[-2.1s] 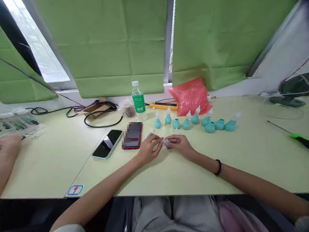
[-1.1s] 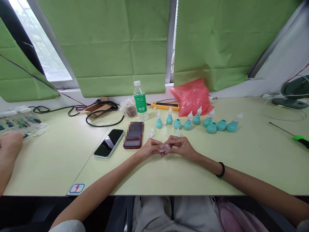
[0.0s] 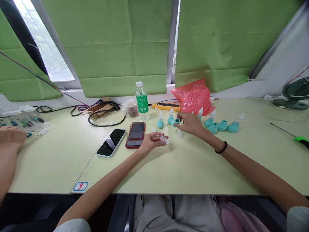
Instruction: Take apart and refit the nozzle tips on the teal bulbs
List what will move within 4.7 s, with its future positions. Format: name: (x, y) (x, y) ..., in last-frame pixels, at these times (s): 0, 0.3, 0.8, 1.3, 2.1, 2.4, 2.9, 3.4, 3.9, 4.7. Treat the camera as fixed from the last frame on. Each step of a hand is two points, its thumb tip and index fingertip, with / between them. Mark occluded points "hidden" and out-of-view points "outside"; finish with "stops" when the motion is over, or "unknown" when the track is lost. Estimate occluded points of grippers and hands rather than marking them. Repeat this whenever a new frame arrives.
teal bulb: (176, 122) (174, 145) (175, 147) (177, 146) (178, 145) (178, 147) (178, 146) (179, 148) (180, 140) (179, 143)
clear nozzle base: (165, 140) (165, 140) (165, 140) (167, 142) (168, 144) (168, 146) (170, 146) (172, 148) (173, 134) (171, 138)
white nozzle tip: (151, 136) (151, 136) (151, 136) (151, 136) (151, 136) (151, 136) (151, 136) (151, 136) (154, 137) (159, 139)
left hand: (166, 143)/(165, 136) (165, 142)/(165, 137) (165, 144)/(165, 138) (166, 143)/(169, 141) (167, 147)/(169, 147) (167, 148)/(170, 145) (167, 149)/(169, 145) (168, 152)/(171, 148) (156, 136)/(160, 132) (155, 139)/(158, 136)
right hand: (176, 124)/(179, 120) (172, 149)/(172, 144) (170, 149)/(169, 144) (172, 147)/(172, 142) (174, 148)/(173, 147) (176, 148)/(173, 145) (175, 149)/(173, 148) (175, 156)/(178, 154) (174, 138)/(174, 140) (173, 142)/(174, 144)

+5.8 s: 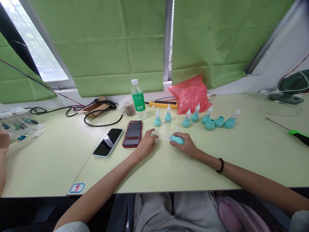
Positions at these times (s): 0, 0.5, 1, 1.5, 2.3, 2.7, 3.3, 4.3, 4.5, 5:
teal bulb: (177, 140) (177, 141) (177, 142) (176, 145) (176, 144) (177, 149) (177, 150) (174, 149) (175, 134) (174, 122)
clear nozzle base: (168, 137) (167, 138) (167, 141) (167, 143) (166, 143) (168, 143) (168, 143) (166, 140) (170, 124) (173, 115)
white nozzle tip: (155, 134) (158, 142) (162, 139) (162, 142) (162, 141) (163, 140) (163, 140) (162, 135) (167, 118) (173, 110)
left hand: (153, 140)/(159, 137) (160, 145)/(159, 142) (161, 140)/(163, 138) (161, 143)/(164, 141) (160, 140)/(164, 138) (161, 137)/(165, 142) (161, 137)/(166, 145) (158, 133)/(167, 136) (155, 131)/(163, 129) (160, 137)/(161, 134)
right hand: (171, 142)/(172, 142) (170, 144)/(171, 143) (173, 145)/(171, 143) (172, 147)/(172, 146) (169, 147)/(172, 148) (168, 144)/(169, 150) (168, 144)/(168, 149) (168, 140)/(164, 143) (170, 128)/(166, 128) (172, 118)/(173, 116)

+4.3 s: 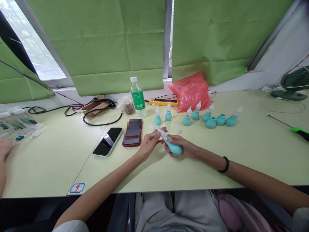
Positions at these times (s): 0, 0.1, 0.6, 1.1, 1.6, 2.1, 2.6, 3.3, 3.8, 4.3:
teal bulb: (175, 148) (176, 133) (174, 120) stops
clear nozzle base: (166, 139) (170, 122) (173, 113) (176, 114) stops
white nozzle tip: (162, 133) (167, 116) (173, 108) (176, 110) stops
clear nozzle base: (156, 128) (156, 128) (156, 128) (156, 128) (161, 133) (167, 138) stops
left hand: (158, 132)/(167, 135) (155, 130)/(163, 128) (160, 136)/(162, 133) (159, 138)/(163, 134) (160, 136)/(162, 127) (166, 138)/(167, 137) (167, 141)/(168, 138) (168, 143)/(169, 140) (167, 138)/(167, 134) (168, 138)/(167, 135)
right hand: (169, 139)/(164, 142) (171, 127)/(167, 126) (172, 116)/(173, 114) (174, 115)/(177, 103) (167, 135)/(164, 137) (171, 139)/(169, 138) (174, 136)/(173, 134) (172, 139)/(170, 137) (171, 137)/(168, 136) (171, 141)/(167, 137)

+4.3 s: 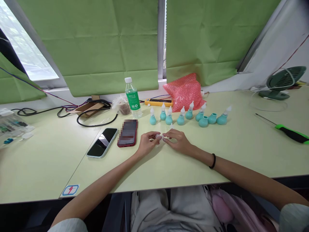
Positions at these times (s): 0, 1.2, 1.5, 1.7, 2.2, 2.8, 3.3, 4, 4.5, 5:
teal bulb: (203, 122) (203, 122) (203, 122) (203, 122) (203, 122) (203, 122) (203, 122) (203, 122) (204, 121) (184, 130)
right hand: (165, 140)/(162, 137) (167, 140)/(161, 137) (167, 140)/(162, 137) (167, 140)/(163, 136) (166, 140)/(163, 138) (167, 139)/(163, 136) (167, 138)/(163, 134) (177, 129)/(175, 125) (202, 123)/(205, 116) (182, 133)/(182, 126)

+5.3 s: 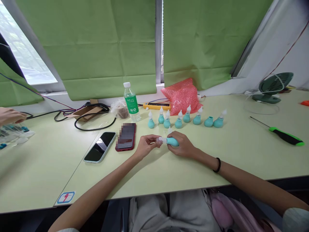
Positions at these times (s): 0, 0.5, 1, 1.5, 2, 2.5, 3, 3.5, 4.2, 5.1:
teal bulb: (172, 142) (173, 146) (174, 148) (176, 140) (173, 143) (173, 144) (172, 145) (174, 148) (171, 148) (149, 131)
clear nozzle base: (163, 140) (165, 146) (167, 150) (169, 136) (164, 140) (164, 141) (163, 141) (164, 142) (164, 138) (148, 124)
white nozzle tip: hidden hidden (146, 139) (151, 138) (156, 137) (160, 139) (159, 139) (160, 140) (159, 134) (148, 120)
left hand: (162, 143)/(162, 138) (164, 149)/(167, 148) (166, 154)/(171, 149) (151, 139)/(151, 136) (156, 138)/(155, 136) (157, 139)/(158, 137) (157, 139)/(158, 138) (158, 140)/(160, 139) (162, 139)/(163, 134) (161, 142)/(164, 137)
right hand: (169, 144)/(167, 140) (170, 150)/(169, 149) (171, 157)/(169, 155) (171, 137)/(169, 138) (167, 145)/(166, 142) (167, 146)/(165, 143) (166, 146)/(165, 143) (166, 146)/(168, 150) (164, 145)/(164, 144) (170, 134)/(171, 131)

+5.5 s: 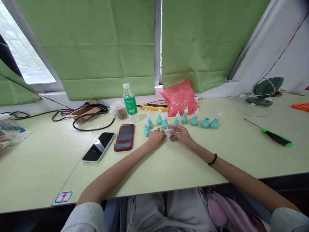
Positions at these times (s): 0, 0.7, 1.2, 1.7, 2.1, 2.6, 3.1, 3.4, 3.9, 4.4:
clear nozzle piece: (169, 133) (165, 141) (165, 142) (165, 141) (165, 141) (165, 141) (163, 140) (162, 143) stops
left hand: (165, 136)/(163, 134) (160, 140)/(160, 137) (162, 142)/(163, 140) (162, 142)/(165, 140) (161, 143)/(165, 138) (161, 143)/(166, 140) (163, 143)/(164, 135) (165, 147)/(165, 139) stops
right hand: (170, 132)/(170, 130) (167, 144)/(165, 139) (166, 145)/(165, 140) (166, 144)/(166, 139) (166, 144)/(166, 139) (167, 144)/(166, 140) (166, 144)/(165, 139) (166, 146)/(164, 141) stops

